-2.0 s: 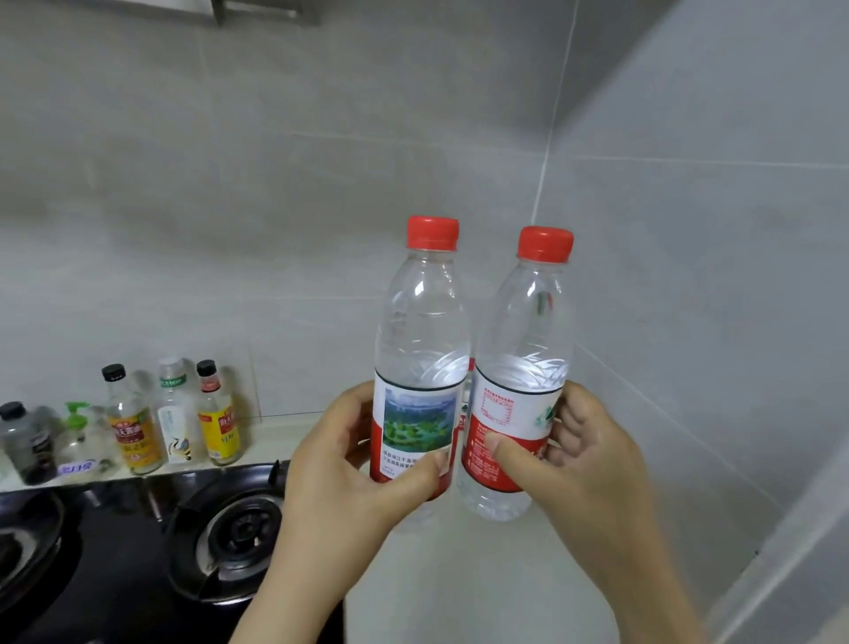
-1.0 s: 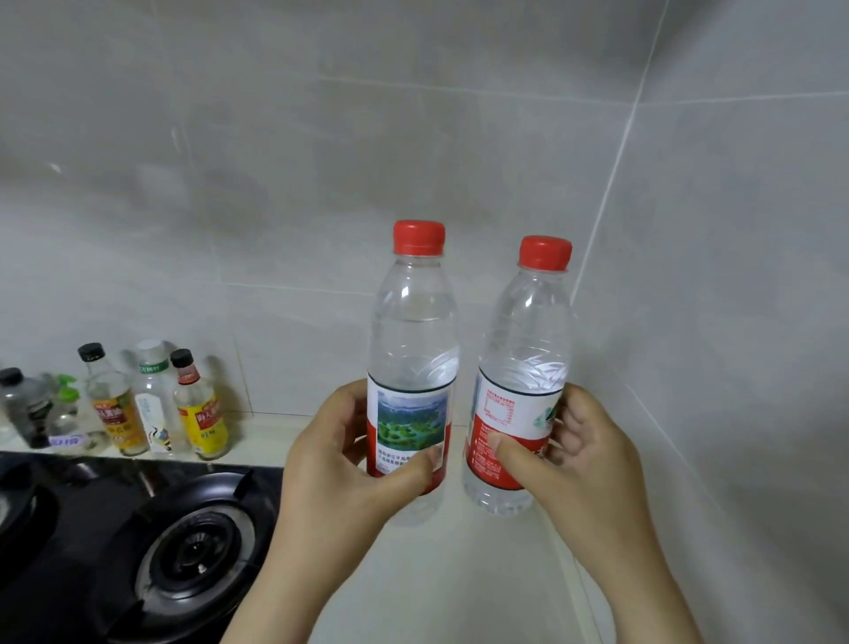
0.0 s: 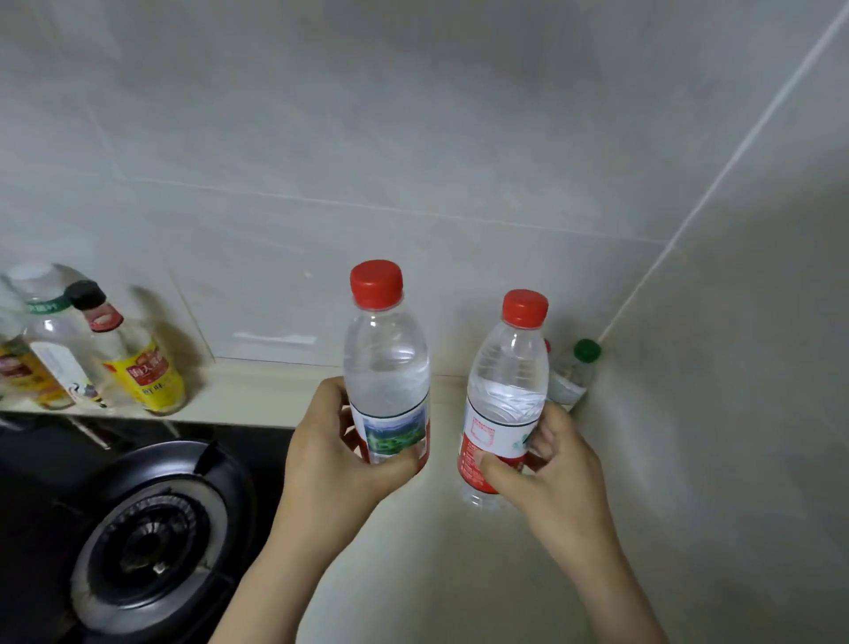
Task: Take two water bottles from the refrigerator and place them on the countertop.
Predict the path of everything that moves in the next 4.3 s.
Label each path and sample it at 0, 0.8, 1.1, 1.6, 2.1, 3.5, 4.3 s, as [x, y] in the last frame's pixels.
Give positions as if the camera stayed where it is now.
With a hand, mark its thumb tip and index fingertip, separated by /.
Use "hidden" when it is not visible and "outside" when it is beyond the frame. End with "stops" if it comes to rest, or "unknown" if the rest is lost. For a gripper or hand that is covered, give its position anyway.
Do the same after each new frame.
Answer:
red-capped water bottle with landscape label: [389, 382] [364, 423] [357, 425] [358, 422] [360, 420] [409, 376] [412, 376]
red-capped water bottle with red and white label: [504, 402] [469, 398] [465, 382] stops
left hand: [429, 455]/[392, 403] [398, 464]/[364, 425] [391, 465]/[357, 426] [392, 461]/[360, 422] [393, 460]/[361, 420] [427, 405]/[399, 376] [430, 403]/[404, 369]
right hand: [479, 467]/[498, 414] [438, 426]/[462, 394] [434, 408]/[460, 381] [433, 400]/[463, 383] [436, 401]/[462, 378] [477, 499]/[482, 471] [486, 489]/[492, 462]

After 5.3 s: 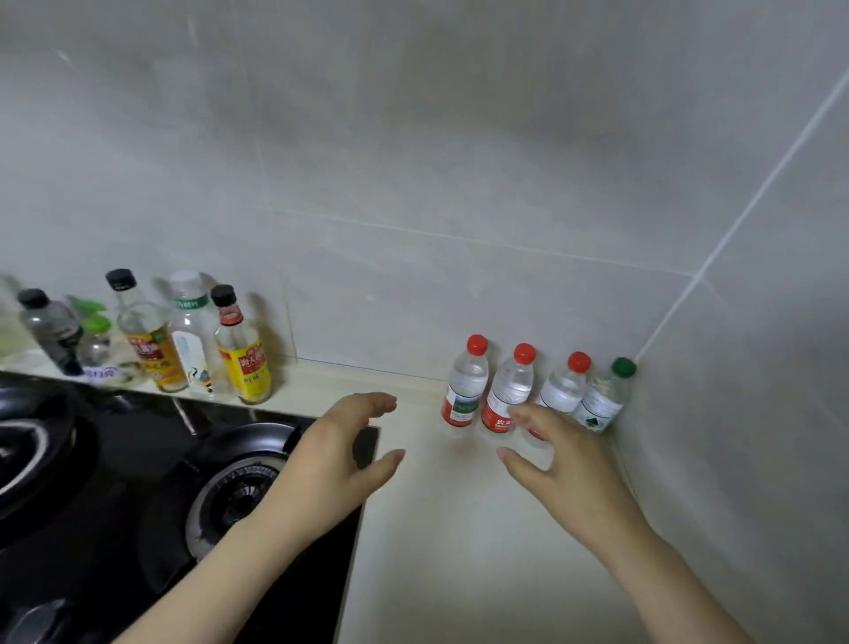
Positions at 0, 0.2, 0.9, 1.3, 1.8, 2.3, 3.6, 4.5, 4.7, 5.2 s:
left hand: [403, 453]/[399, 399] [358, 464]/[358, 400] outside unknown
right hand: [500, 452]/[501, 413] [471, 453]/[468, 410] outside unknown

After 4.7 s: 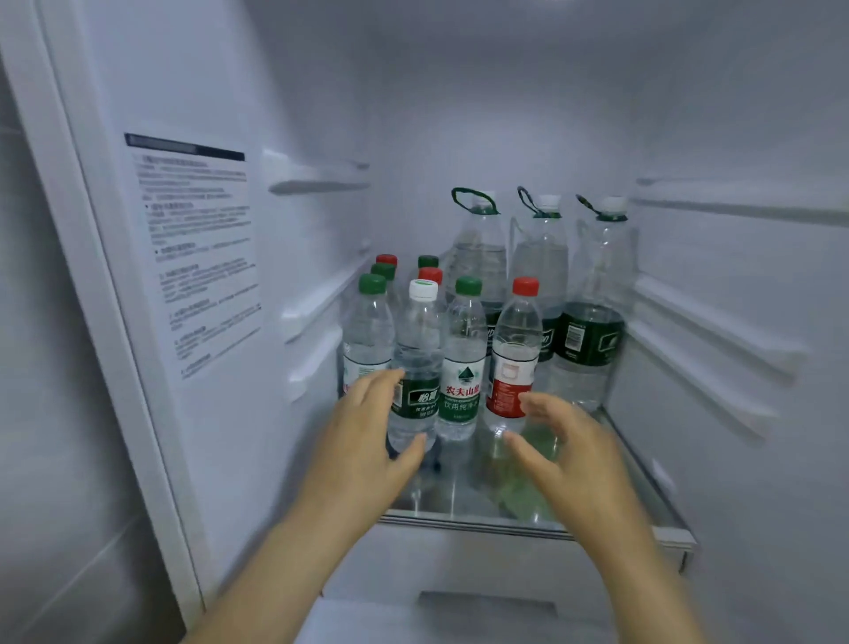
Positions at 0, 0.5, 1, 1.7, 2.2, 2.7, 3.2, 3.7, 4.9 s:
white-capped water bottle with dark green label: [417, 368] [417, 368] [417, 368] [423, 370] [421, 382] [430, 419] [448, 475] outside hidden
red-capped water bottle with red and white label: [513, 357] [513, 357] [513, 357] [521, 363] [518, 375] [538, 389] [596, 472] outside hidden
left hand: [426, 428]/[409, 359] [447, 359]/[406, 288] [455, 347]/[396, 283] [447, 370]/[410, 305] [447, 399]/[415, 349] [483, 441]/[441, 368] [510, 527]/[462, 433] outside unknown
right hand: [503, 436]/[509, 392] [507, 385]/[519, 350] [506, 368]/[530, 329] [496, 373]/[528, 341] [488, 399]/[514, 361] [505, 410]/[533, 383] [555, 510]/[584, 466] outside unknown

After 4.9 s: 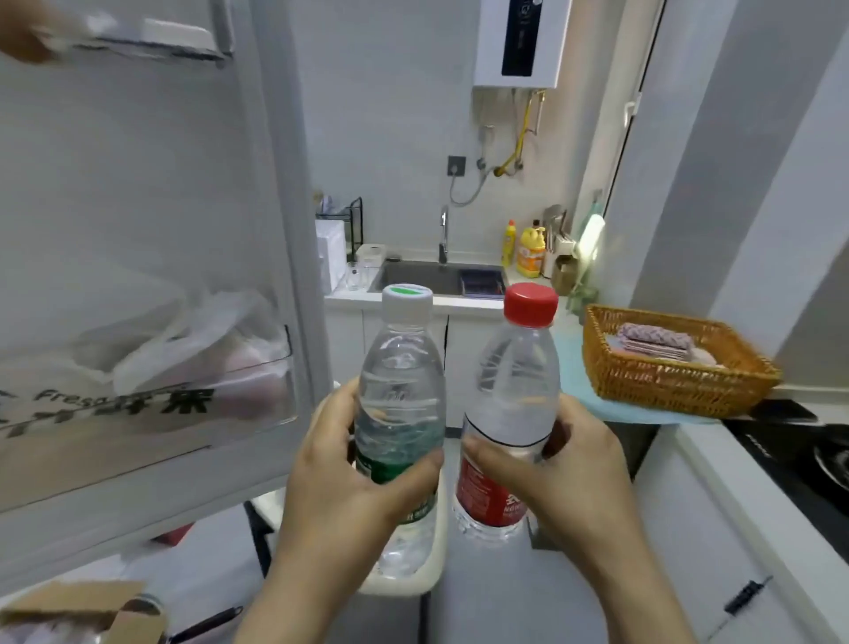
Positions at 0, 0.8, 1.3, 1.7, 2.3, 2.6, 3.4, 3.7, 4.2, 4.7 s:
white-capped water bottle with dark green label: [401, 428] [778, 433] outside hidden hidden hidden hidden hidden hidden hidden
red-capped water bottle with red and white label: [508, 413] outside outside hidden hidden hidden hidden hidden hidden hidden
left hand: [453, 467]/[418, 387] [830, 496]/[823, 403] outside unknown
right hand: [468, 449]/[497, 417] outside outside unknown

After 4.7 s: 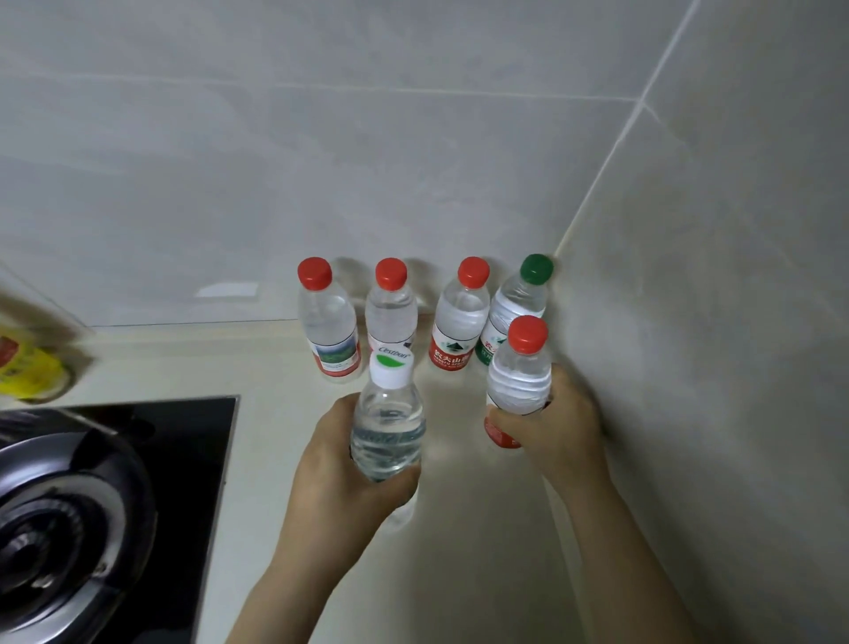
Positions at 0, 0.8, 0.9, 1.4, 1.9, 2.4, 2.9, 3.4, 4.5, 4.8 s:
white-capped water bottle with dark green label: [387, 433] [395, 424] [396, 424] [398, 430] [424, 411] [468, 366] [471, 359] [478, 370] stops
red-capped water bottle with red and white label: [516, 385] [522, 365] [522, 364] [528, 365] [528, 366] [528, 366] [528, 366] [528, 366] [528, 366] hidden
left hand: [415, 471]/[395, 420] [421, 458]/[401, 409] [422, 459]/[401, 410] [426, 468]/[403, 414] [446, 444]/[432, 396] [492, 388]/[465, 350] [494, 382]/[462, 344] [474, 414]/[438, 348] unknown
right hand: [491, 410]/[516, 389] [492, 380]/[527, 349] [494, 380]/[529, 349] [495, 388]/[519, 379] [515, 477]/[523, 439] [523, 497]/[522, 460] [521, 490]/[522, 449] [526, 493]/[526, 452] unknown

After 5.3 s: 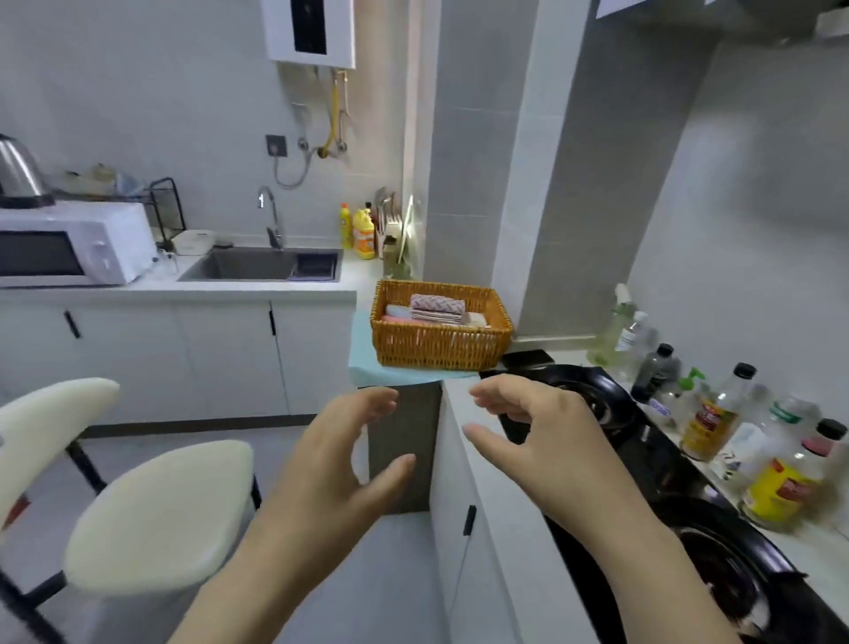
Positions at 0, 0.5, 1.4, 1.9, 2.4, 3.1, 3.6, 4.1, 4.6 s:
left hand: [417, 459]/[405, 393] outside unknown
right hand: [459, 425]/[457, 387] outside outside unknown

